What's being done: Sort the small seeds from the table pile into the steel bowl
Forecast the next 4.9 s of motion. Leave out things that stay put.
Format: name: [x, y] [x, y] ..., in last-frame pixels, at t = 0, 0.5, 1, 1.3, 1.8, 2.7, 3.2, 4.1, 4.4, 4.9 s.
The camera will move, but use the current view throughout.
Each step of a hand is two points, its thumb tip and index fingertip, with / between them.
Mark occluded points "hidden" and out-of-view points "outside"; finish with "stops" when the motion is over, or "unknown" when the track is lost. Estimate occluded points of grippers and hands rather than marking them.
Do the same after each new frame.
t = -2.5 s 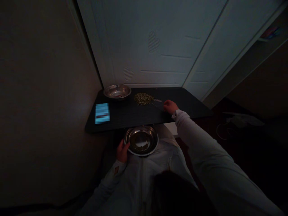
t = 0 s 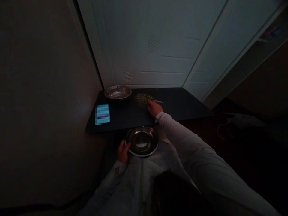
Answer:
clear plastic scraper: [143, 106] [145, 108] [151, 108] [154, 111] [148, 112] [146, 116] [146, 115] [150, 116] stops
right hand: [148, 106]/[146, 105] [150, 107]/[148, 106] [157, 108]/[155, 107] [160, 109]/[159, 109] [154, 112]/[153, 111] [152, 116]/[151, 115] [153, 114]/[152, 113] [157, 113]/[156, 113] stops

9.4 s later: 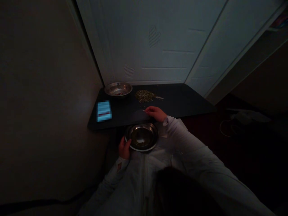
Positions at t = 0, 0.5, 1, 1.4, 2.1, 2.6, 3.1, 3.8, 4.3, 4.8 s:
clear plastic scraper: [140, 114] [149, 105] [149, 106] [148, 108] [145, 107] [143, 108] [142, 112] [142, 116] [142, 109] [148, 106]
right hand: [147, 113]/[145, 112] [155, 105]/[154, 104] [155, 106]/[154, 105] [154, 107]/[153, 107] [151, 106]/[150, 105] [149, 108]/[148, 107] [148, 112]/[147, 112] [148, 116]/[147, 115] [148, 110]/[148, 109] [154, 108]/[154, 108]

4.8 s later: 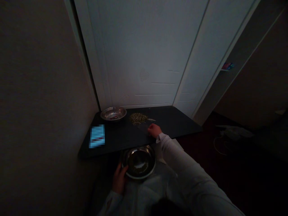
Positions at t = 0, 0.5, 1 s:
clear plastic scraper: [143, 129] [154, 124] [153, 125]
right hand: [149, 130]/[148, 130] [160, 123]/[159, 123] [159, 123]/[158, 122]

